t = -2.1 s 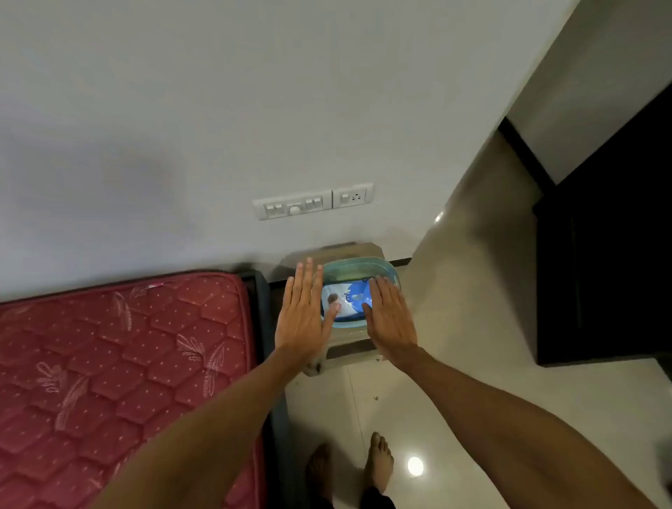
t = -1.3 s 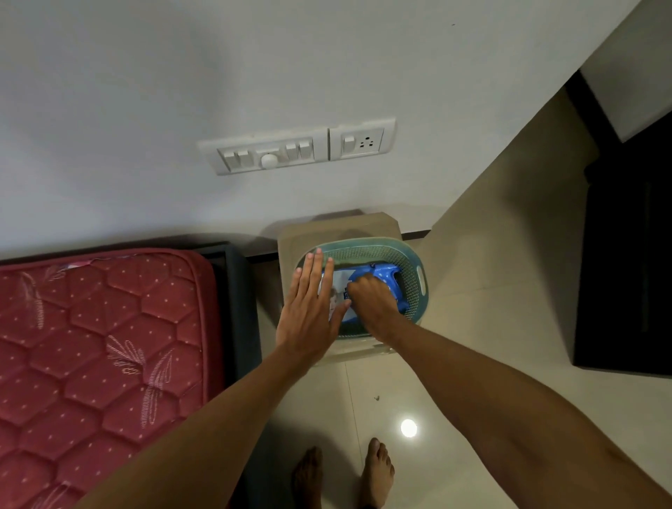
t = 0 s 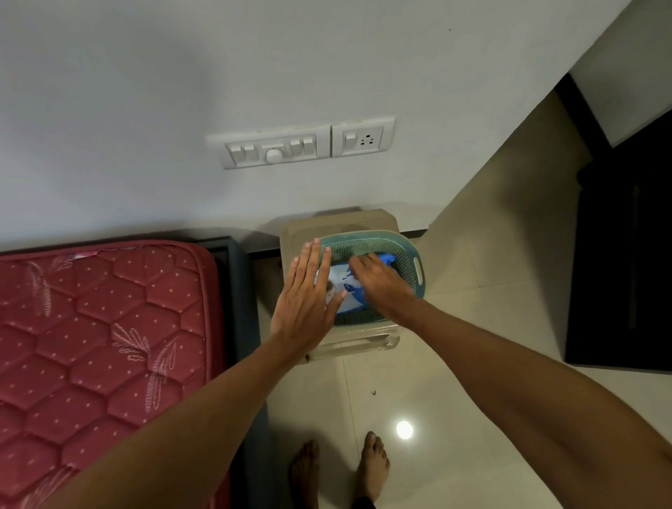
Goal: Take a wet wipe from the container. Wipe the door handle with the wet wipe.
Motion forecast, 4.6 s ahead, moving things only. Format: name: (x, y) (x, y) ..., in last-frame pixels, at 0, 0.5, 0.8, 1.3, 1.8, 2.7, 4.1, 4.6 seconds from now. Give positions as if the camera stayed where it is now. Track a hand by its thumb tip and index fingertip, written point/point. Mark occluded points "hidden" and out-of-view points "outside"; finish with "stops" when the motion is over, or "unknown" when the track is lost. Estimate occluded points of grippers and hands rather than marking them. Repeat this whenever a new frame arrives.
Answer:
white wet wipe: hidden (362, 279) (378, 291) (502, 301) outside outside hidden outside
left hand: (343, 288)/(324, 250) (351, 290)/(334, 249) (364, 290)/(356, 256) (480, 265)/(473, 265) outside outside unknown
right hand: (366, 282)/(355, 266) (374, 280)/(364, 269) (389, 274)/(383, 263) (518, 291)/(522, 282) outside outside unknown

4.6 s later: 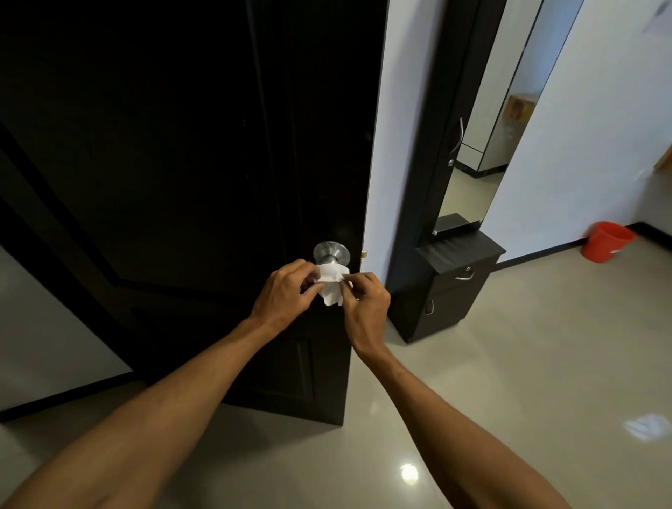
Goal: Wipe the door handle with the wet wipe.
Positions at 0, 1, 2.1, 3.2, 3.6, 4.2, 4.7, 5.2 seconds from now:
white wet wipe: (332, 282) (319, 282) (329, 260) (326, 279) (321, 284) (328, 253) (342, 267) (326, 289)
left hand: (321, 286)/(317, 277) (310, 291)/(307, 285) (342, 272)/(333, 233) (298, 285)/(303, 266) (306, 283)/(306, 281) (313, 258)/(321, 251) (344, 267)/(341, 238) (289, 285)/(284, 263)
right hand: (344, 282)/(345, 277) (323, 294)/(326, 286) (337, 270)/(334, 258) (329, 293)/(331, 283) (317, 293)/(324, 284) (334, 295)/(337, 284) (353, 262)/(344, 255) (332, 298)/(338, 282)

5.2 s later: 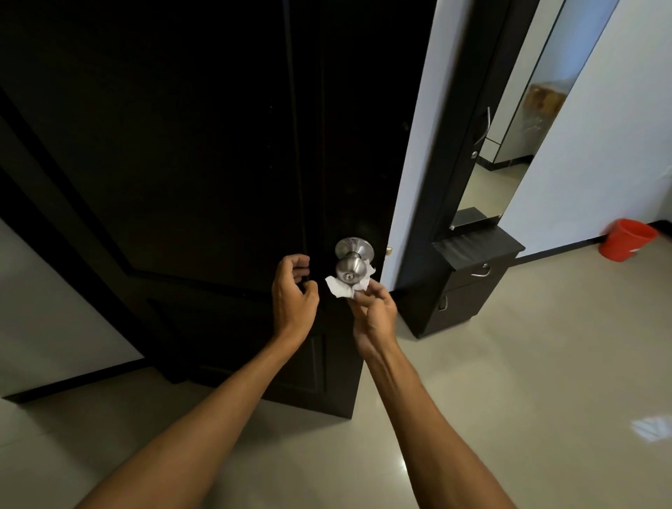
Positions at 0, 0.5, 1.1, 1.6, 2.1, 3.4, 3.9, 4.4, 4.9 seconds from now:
white wet wipe: (348, 288) (349, 277) (333, 273) (365, 242) (364, 260) (339, 238) (362, 230) (361, 242) (335, 260)
left hand: (310, 283)/(306, 260) (318, 287)/(319, 266) (324, 273)/(324, 271) (372, 253)/(372, 254) (318, 251)/(320, 238) (343, 238)/(336, 233) (369, 244)/(368, 233) (320, 255)/(324, 240) (334, 265)/(335, 265)
right hand: (354, 297)/(360, 280) (344, 285)/(347, 281) (340, 292)/(348, 275) (389, 270)/(385, 253) (364, 257)/(359, 264) (382, 270)/(370, 267) (379, 238)/(375, 235) (369, 244)/(374, 244) (346, 269)/(342, 264)

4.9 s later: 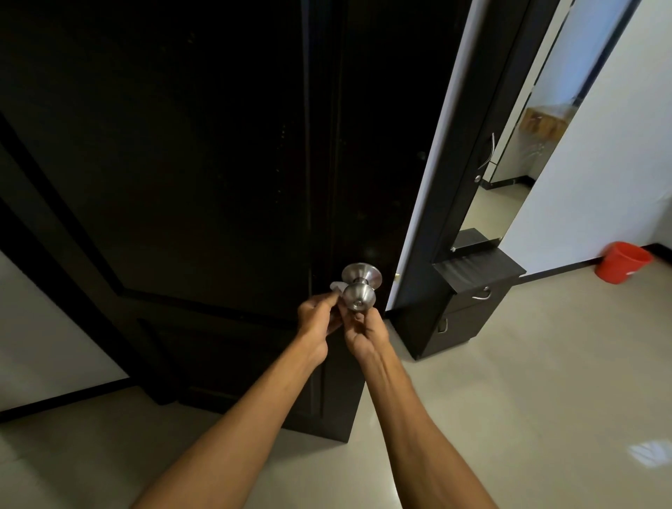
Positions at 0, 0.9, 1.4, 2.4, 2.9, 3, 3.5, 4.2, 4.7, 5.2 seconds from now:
white wet wipe: (339, 290) (361, 260) (378, 272) (379, 275) (363, 278) (352, 287) (353, 309) (362, 306) (400, 293) (412, 286)
dark wooden door with silver knob: (236, 205) (236, 205) (236, 205) (236, 205) (236, 205) (236, 205) (236, 205) (236, 205) (231, 202) (238, 219)
left hand: (338, 295)/(340, 295) (366, 271)/(370, 259) (325, 286)/(332, 273) (336, 283)/(340, 277) (321, 289)/(323, 281) (319, 294)/(320, 285) (336, 293)/(334, 297) (343, 302)/(341, 294) (380, 294)/(359, 280) (377, 320)/(356, 304)
right hand: (351, 299)/(346, 293) (386, 274)/(384, 261) (379, 286)/(385, 288) (378, 282)/(376, 283) (376, 283)/(379, 285) (359, 300)/(369, 298) (357, 322)/(358, 312) (370, 312)/(377, 300) (413, 295)/(413, 286) (423, 277)/(421, 270)

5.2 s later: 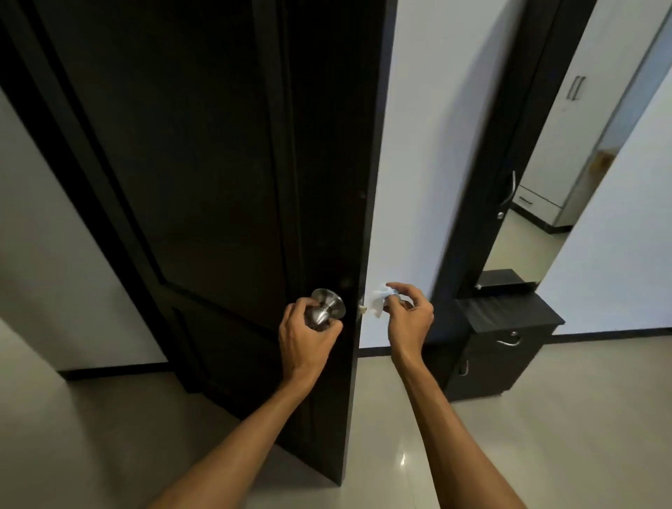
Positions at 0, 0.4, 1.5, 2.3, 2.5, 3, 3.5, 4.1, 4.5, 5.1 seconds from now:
white wet wipe: (380, 300) (344, 314) (231, 379) (174, 397) (161, 405) (127, 440) (129, 440) (149, 449) (160, 422) (148, 440)
dark wooden door with silver knob: (242, 226) (230, 243) (98, 295) (83, 261) stops
left hand: (338, 324)/(322, 307) (298, 364)/(287, 347) outside/(51, 485) (114, 508)/(97, 506) (139, 470)/(116, 472) (139, 444)/(115, 452) (148, 489)/(117, 503) (125, 471)/(121, 471) (143, 429)/(132, 430) (159, 454)/(149, 448)
right hand: (391, 293)/(390, 287) (348, 310)/(346, 303) (230, 368)/(219, 361) (176, 379)/(156, 388) (162, 385)/(141, 395) (124, 415)/(100, 430) (138, 429)/(119, 430) (166, 457)/(150, 466) (152, 424)/(136, 428) (155, 437)/(148, 430)

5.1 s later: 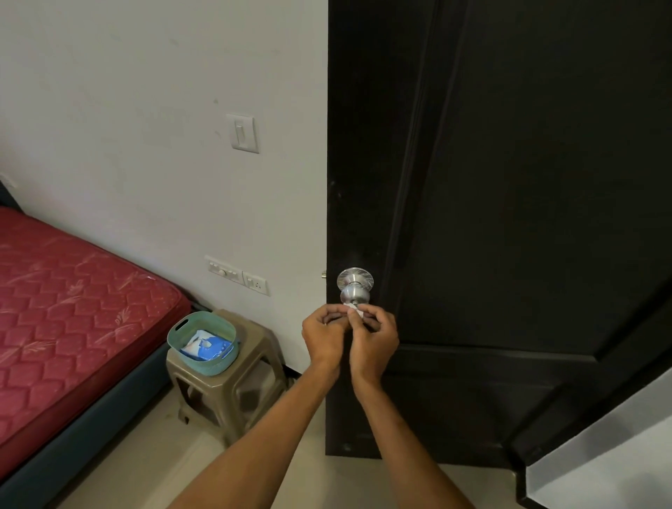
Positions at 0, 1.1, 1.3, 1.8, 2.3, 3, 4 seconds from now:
white wet wipe: (355, 310) (354, 286) (365, 305) (343, 308) (371, 297) (373, 305) (348, 314)
left hand: (349, 319)/(350, 311) (322, 316)/(319, 305) (325, 316)/(320, 308) (336, 309)/(343, 308) (367, 288)/(371, 281) (324, 299)/(319, 275) (340, 312)/(343, 309)
right hand: (354, 312)/(358, 307) (360, 286)/(362, 279) (370, 305)/(371, 294) (347, 322)/(347, 314) (376, 318)/(376, 314) (372, 290)/(367, 284) (346, 327)/(345, 318)

